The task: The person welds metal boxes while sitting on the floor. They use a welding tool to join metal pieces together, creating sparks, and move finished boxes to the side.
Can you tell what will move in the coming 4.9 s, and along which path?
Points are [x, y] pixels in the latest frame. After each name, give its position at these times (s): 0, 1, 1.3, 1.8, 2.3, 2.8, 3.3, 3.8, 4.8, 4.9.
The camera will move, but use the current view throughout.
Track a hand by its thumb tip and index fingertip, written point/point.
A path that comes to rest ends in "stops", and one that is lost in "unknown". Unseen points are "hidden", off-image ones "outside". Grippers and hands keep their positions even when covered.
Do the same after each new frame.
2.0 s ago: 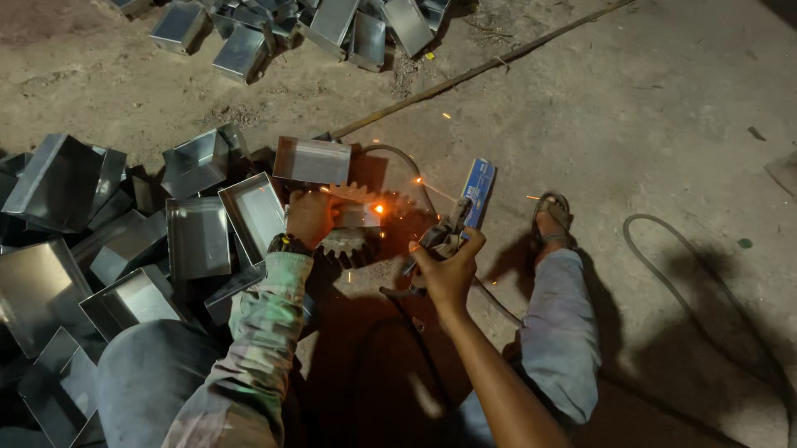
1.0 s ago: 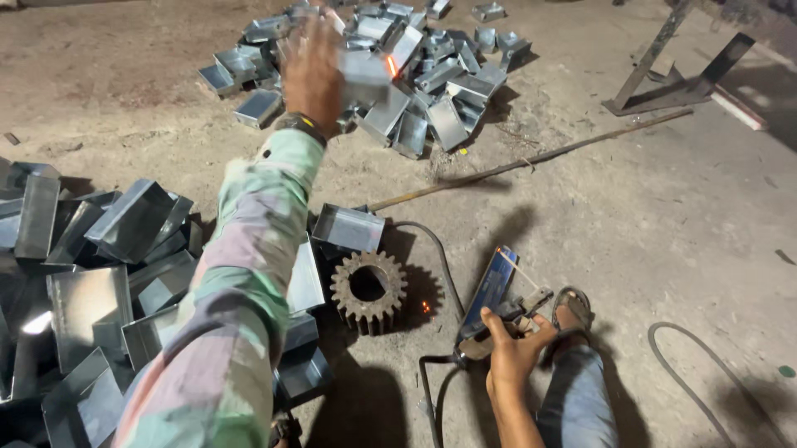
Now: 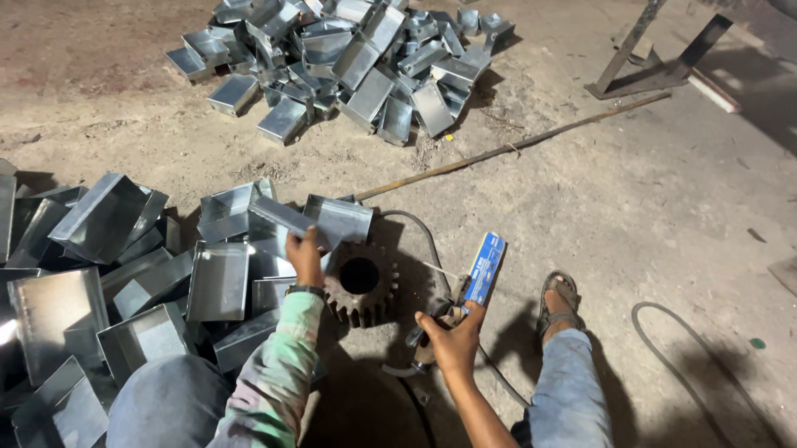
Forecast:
welding electrode holder: [438, 326] [435, 316] [433, 323] [433, 304] [427, 306] [428, 304] [419, 305] [419, 303] [427, 313] [423, 294]
sheet metal box: [291, 227] hidden hidden [349, 252] [347, 260] [359, 262] [359, 267] [351, 268] [358, 268] [359, 267]
left hand: [314, 228]/[311, 228] [297, 266]/[286, 265] [290, 268]/[279, 267] [292, 269]/[281, 267] [317, 256]/[316, 258] [356, 244]/[352, 242] [358, 244]/[351, 239] [300, 201]/[298, 208] [351, 275]/[350, 256] [351, 275]/[351, 256]
right hand: [421, 313]/[465, 302] [412, 321]/[444, 293] [416, 325]/[438, 299] [415, 316]/[441, 288] [406, 315]/[441, 288] [404, 312]/[448, 289] [396, 317]/[438, 291] [392, 317]/[431, 291] [423, 293]/[429, 294] [401, 308]/[438, 279]

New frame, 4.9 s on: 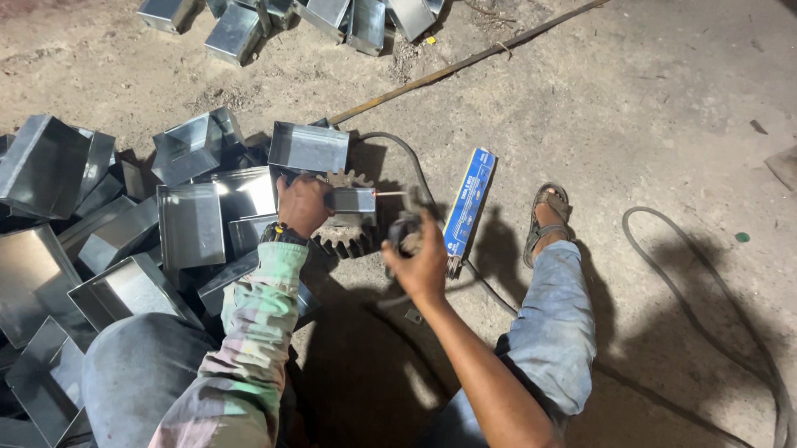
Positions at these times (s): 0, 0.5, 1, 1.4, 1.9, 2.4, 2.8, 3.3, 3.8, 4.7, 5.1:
welding electrode holder: [407, 228] [431, 240] [405, 232] [406, 239] [408, 233] [420, 230] [419, 228] [416, 230] [413, 233] stops
sheet metal box: [339, 203] [337, 201] [329, 203] [329, 203] [329, 203] [335, 201] [340, 205] [338, 221] [328, 193] stops
left hand: [332, 211]/[330, 191] [331, 207]/[331, 188] [289, 152]/[290, 144] [286, 141]/[283, 134] [289, 143]/[285, 140] [330, 202]/[318, 167] [339, 228]/[338, 200] [326, 195]/[334, 203] [326, 188]/[326, 184] [260, 188]/[256, 194] [261, 187]/[257, 195]
right hand: [386, 243]/[423, 212] [424, 224]/[438, 224] [382, 247]/[425, 218] [385, 250]/[418, 222] [387, 253]/[413, 224] [396, 238]/[434, 214] [393, 239]/[434, 217] [392, 243]/[432, 220] [389, 248]/[429, 222] [392, 250]/[417, 217] [387, 248]/[413, 217]

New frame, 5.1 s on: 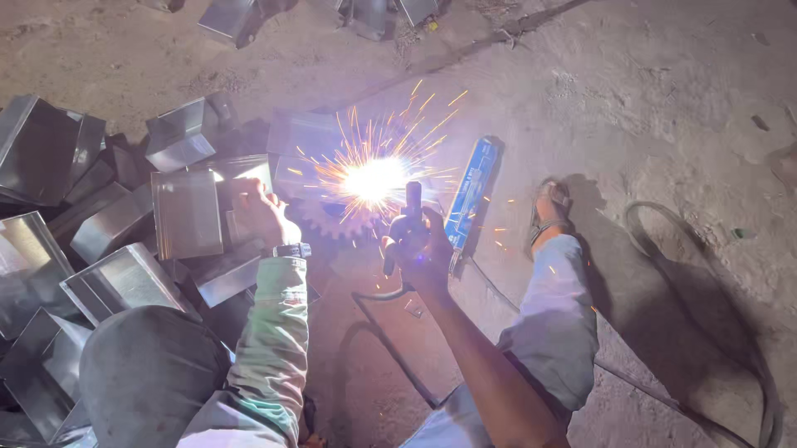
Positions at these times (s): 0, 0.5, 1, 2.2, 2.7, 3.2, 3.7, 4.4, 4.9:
welding electrode holder: [407, 224] [416, 224] [415, 231] [397, 237] [399, 235] [398, 237] [451, 226] [481, 224] [472, 225]
sheet metal box: [321, 182] [324, 189] [325, 193] [332, 200] [332, 200] [332, 200] [334, 195] [328, 71] outside
left hand: [257, 177]/[254, 186] [287, 186]/[285, 192] [316, 161]/[311, 167] [282, 139]/[280, 138] [279, 139]/[276, 138] [281, 139]/[278, 137] [340, 173]/[329, 154] [284, 32]/outside [266, 162]/[232, 152]
right hand: [387, 240]/[413, 209] [395, 241]/[430, 217] [390, 242]/[429, 226] [373, 247]/[408, 234] [373, 248]/[401, 230] [375, 246]/[401, 230] [476, 207]/[452, 212] [470, 202]/[482, 213] [460, 209]/[471, 214]

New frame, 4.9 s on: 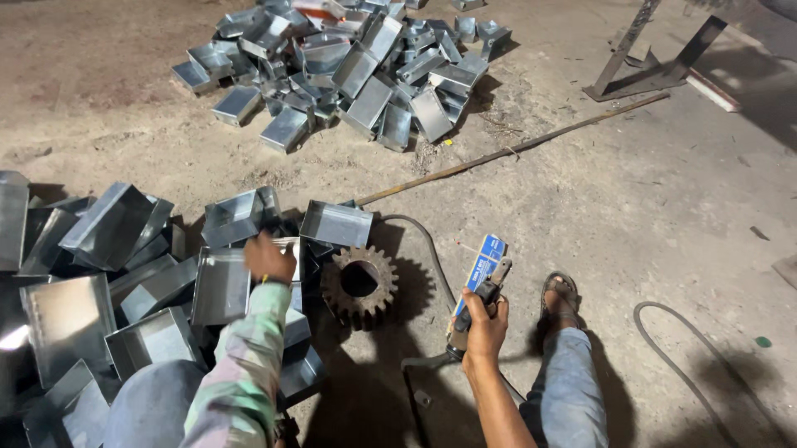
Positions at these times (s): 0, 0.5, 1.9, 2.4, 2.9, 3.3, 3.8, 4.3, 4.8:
welding electrode holder: [479, 305] [468, 309] [442, 311] [423, 308] [411, 306] stops
sheet metal box: [286, 255] [269, 257] [309, 229] [351, 256] stops
left hand: [293, 241]/[265, 231] [271, 281]/[260, 277] [341, 246]/[335, 254] [389, 289]/[385, 279] [302, 288]/[291, 277] [295, 282]/[284, 271] [295, 286]/[285, 275] [301, 282]/[292, 275] [322, 254]/[310, 258]
right hand: [467, 289]/[479, 294] [455, 293]/[468, 298] [430, 302]/[442, 300] [401, 315]/[436, 306] [388, 317]/[422, 306] [388, 321]/[415, 306] [388, 322]/[408, 292] [392, 319]/[418, 304] [387, 316]/[418, 305]

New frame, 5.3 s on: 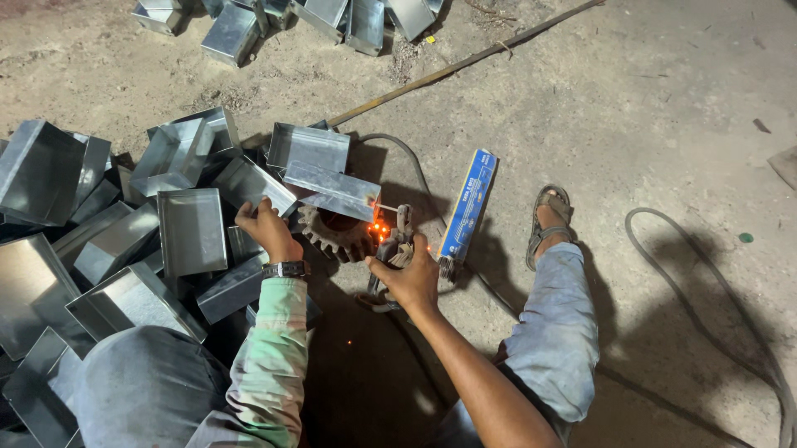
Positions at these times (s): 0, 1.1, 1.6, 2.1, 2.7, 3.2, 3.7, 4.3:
sheet metal box: [333, 192] [333, 192] [333, 192] [333, 192] [333, 192] [333, 192] [330, 190] [341, 210]
left hand: [265, 201]/[252, 202] [267, 203]/[254, 202] [267, 204]/[255, 203] [267, 205]/[255, 203] [269, 206]/[257, 205] [291, 193]/[277, 192] [312, 178]/[293, 169] [357, 196]/[363, 191]
right hand: [367, 260]/[397, 241] [369, 259]/[397, 242] [370, 260]/[397, 243] [369, 258]/[402, 235] [372, 262]/[393, 249] [379, 249]/[405, 235] [381, 249]/[413, 234] [376, 256]/[408, 247]

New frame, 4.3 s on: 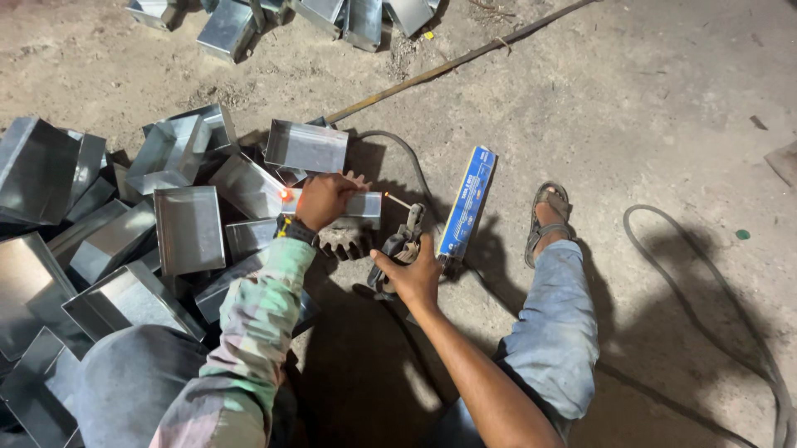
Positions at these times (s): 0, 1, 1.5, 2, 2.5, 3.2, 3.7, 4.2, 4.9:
sheet metal box: [339, 207] [334, 208] [334, 208] [342, 206] [325, 221] [326, 196] stops
left hand: [355, 193]/[360, 189] [296, 148]/[295, 141] [305, 151]/[301, 143] [343, 226]/[339, 179] [343, 255]/[345, 242] [314, 189]/[317, 192] [273, 206]/[265, 205] stops
right hand: [374, 252]/[406, 243] [370, 257]/[394, 242] [371, 252]/[393, 241] [376, 249]/[405, 238] [371, 245]/[402, 238] [372, 250]/[401, 241] [368, 251]/[396, 239] [369, 255]/[391, 236] [365, 254]/[384, 237]

